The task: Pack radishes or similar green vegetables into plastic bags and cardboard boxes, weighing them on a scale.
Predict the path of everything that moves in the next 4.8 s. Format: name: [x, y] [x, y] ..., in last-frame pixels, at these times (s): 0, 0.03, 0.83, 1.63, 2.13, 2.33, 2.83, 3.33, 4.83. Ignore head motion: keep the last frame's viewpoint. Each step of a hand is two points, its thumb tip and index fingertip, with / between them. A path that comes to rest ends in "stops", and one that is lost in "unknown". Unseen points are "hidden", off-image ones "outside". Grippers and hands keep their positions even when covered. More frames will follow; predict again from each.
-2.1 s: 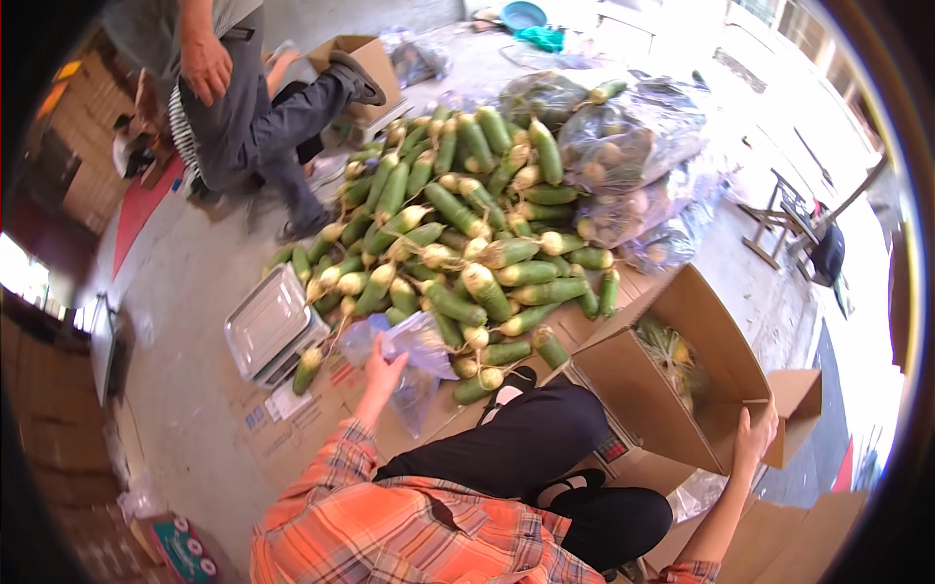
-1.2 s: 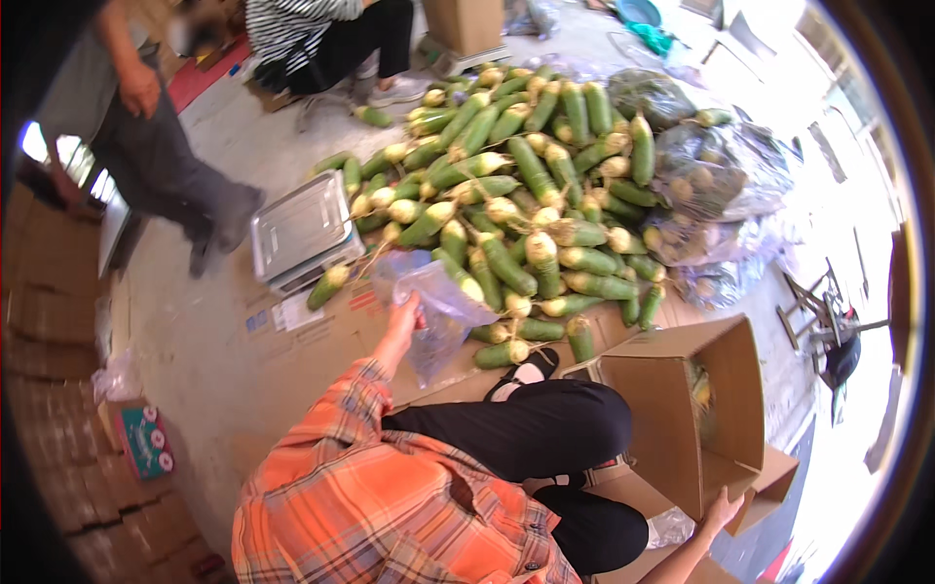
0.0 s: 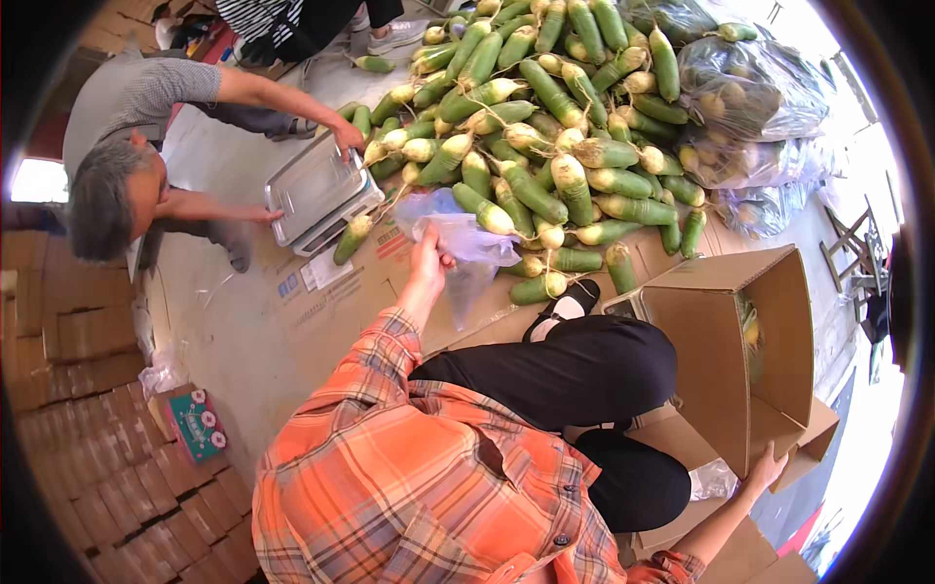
translucent purple plastic bag: [463, 248] [464, 247] [440, 262] [515, 121] [610, 106] [610, 102] [585, 100] [610, 81] [634, 103]
left hand: [431, 225]/[442, 234] [431, 225]/[442, 234] [380, 221]/[391, 215] [431, 24]/[445, 21] [587, 44]/[590, 53] [572, 86]/[557, 66] [556, 184]/[563, 208] [548, 122]/[548, 148] outside/[695, 7]

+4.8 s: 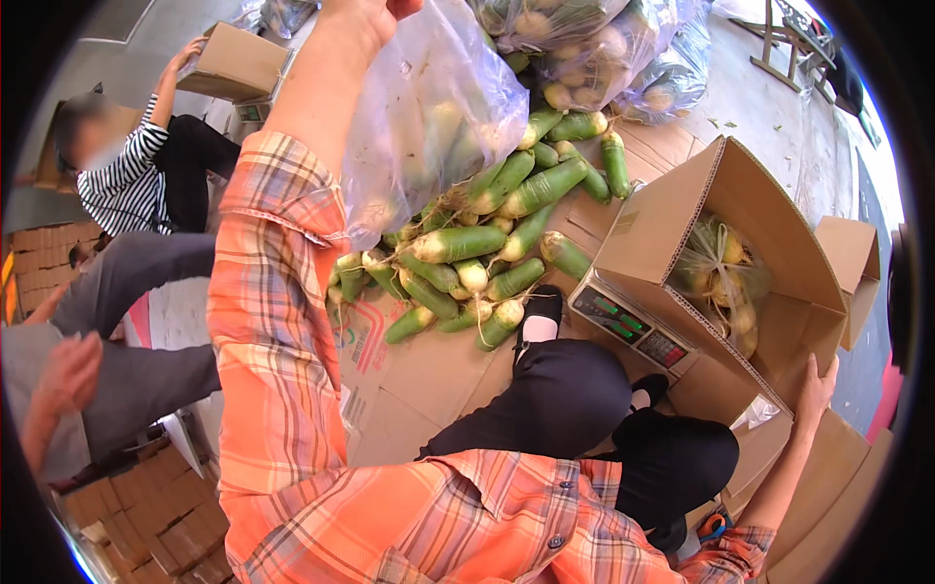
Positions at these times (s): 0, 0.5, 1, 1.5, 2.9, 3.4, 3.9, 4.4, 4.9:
translucent purple plastic bag: [431, 124] [445, 171] [478, 160] [426, 98] [442, 59] [374, 91] [400, 258] [348, 311] hidden
left hand: outside [380, 119]/[387, 142] [438, 237]/[418, 223] [310, 84]/[319, 93] [199, 12]/[220, 6] [236, 180]/[254, 168] [291, 337]/[299, 328] [270, 236]/[275, 245] outside

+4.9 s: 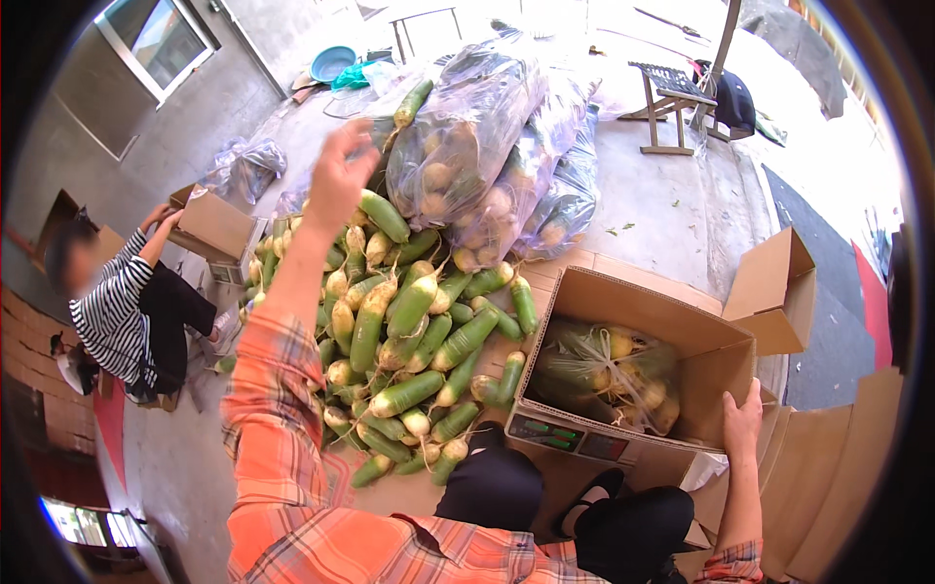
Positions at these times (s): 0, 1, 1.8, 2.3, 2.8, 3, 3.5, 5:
small slender green radish: hidden [443, 456] [380, 467] [380, 467] [380, 467] [380, 467] [377, 473] hidden
left hand: [372, 155]/[364, 128] [457, 464]/[458, 457] [420, 517]/[420, 515] [415, 518]/[418, 518] [406, 506]/[405, 504] [391, 495]/[384, 488] [380, 467]/[376, 461] [327, 439]/[303, 432]
right hand: [733, 396]/[749, 377] [739, 387]/[751, 370] [753, 370]/[767, 353] [754, 367]/[768, 349] [754, 367]/[771, 349] [757, 368]/[773, 350] [754, 379]/[768, 361] [766, 377]/[781, 361]

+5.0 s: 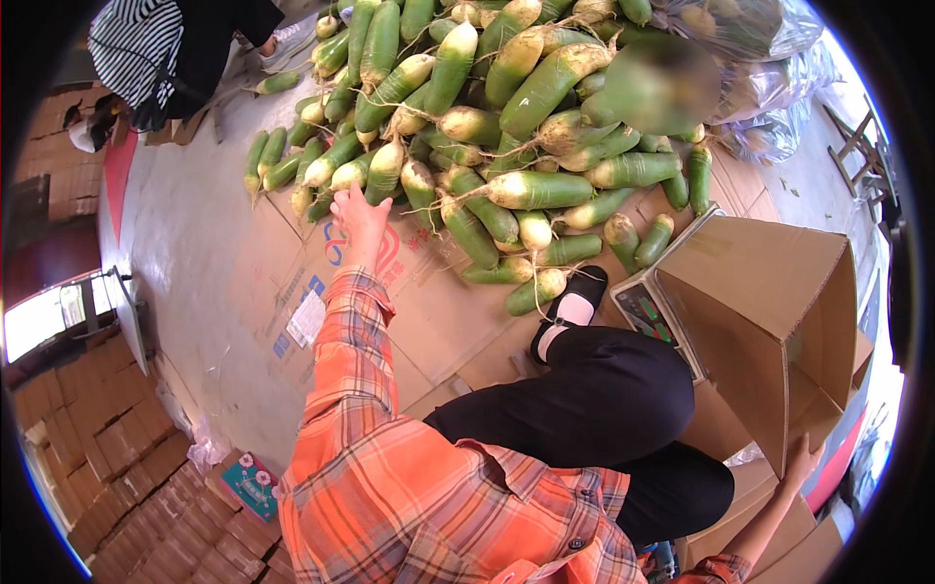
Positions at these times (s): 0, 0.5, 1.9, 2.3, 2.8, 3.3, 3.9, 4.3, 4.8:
green radish with pale root end: [327, 200] [357, 187] hidden hidden hidden hidden hidden hidden hidden
plump green radish with thin root: [536, 291] [536, 291] [534, 291] [503, 310] outside stops
stout green radish with yellowish end: hidden hidden [370, 176] [370, 176] [370, 176] [370, 176] [376, 236] [361, 7] outside
left hand: [388, 202]/[358, 185] [394, 194]/[370, 180] [522, 316]/[508, 299] [492, 324]/[498, 324] [471, 171]/[456, 147] [341, 217]/[333, 216] [338, 212]/[347, 220] [338, 1]/outside [518, 235]/[511, 215]

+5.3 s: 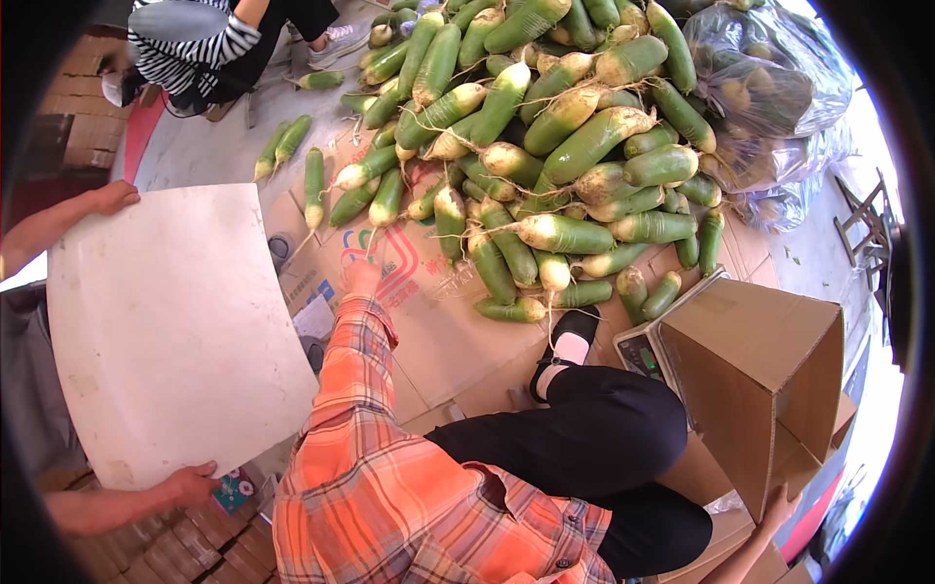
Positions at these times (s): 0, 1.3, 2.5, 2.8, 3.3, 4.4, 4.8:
green radish with pale root end: [386, 199] [552, 86] [552, 86] [552, 86] hidden hidden hidden
long green radish with pale end: [367, 166] [367, 166] [367, 166] [386, 167] [548, 55] [578, 70] [578, 70]
smooth green radish: [354, 201] [354, 201] [354, 201] [354, 201] [354, 201] [383, 200] [405, 239]
left hand: [374, 261]/[366, 263] [697, 163]/[693, 126] [348, 215]/[331, 214] [350, 185]/[352, 200] outside [395, 224]/[371, 229] [402, 257]/[404, 256]

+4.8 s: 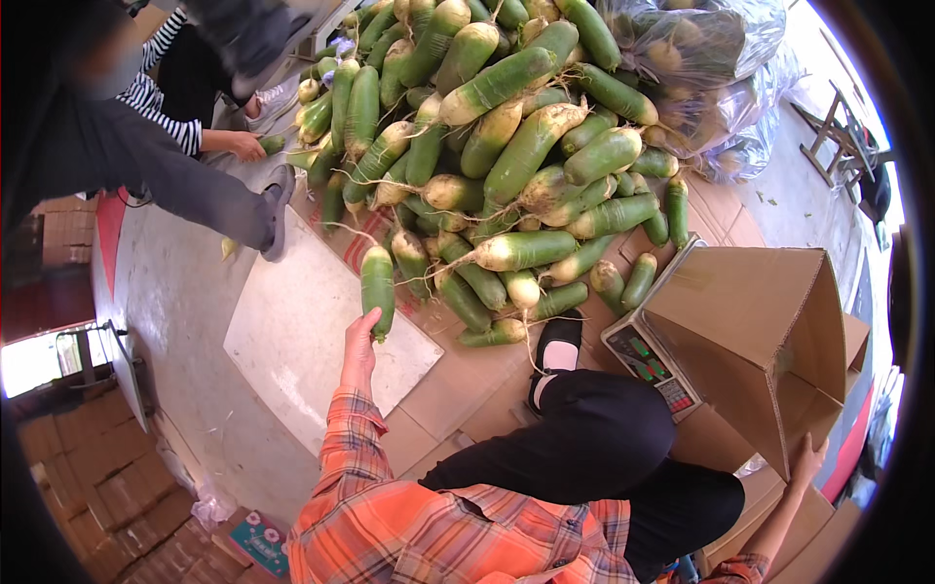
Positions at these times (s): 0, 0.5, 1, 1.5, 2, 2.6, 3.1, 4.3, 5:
smooth green radish: [377, 289] [402, 67] hidden hidden hidden hidden hidden hidden hidden
left hand: [376, 310]/[379, 307] [421, 81]/[392, 73] [458, 400]/[452, 395] [484, 331]/[483, 326] [563, 278]/[644, 283] [771, 531]/[795, 488] [761, 530]/[768, 509] [769, 287]/[734, 265] [723, 262]/[679, 237]
right hand: [810, 436]/[823, 433] [809, 429]/[820, 425] [812, 427]/[823, 422] [807, 423]/[816, 418] [807, 418]/[818, 405] [742, 573]/[787, 524] [808, 506]/[823, 483] [799, 430]/[791, 445] [840, 427]/[828, 439]

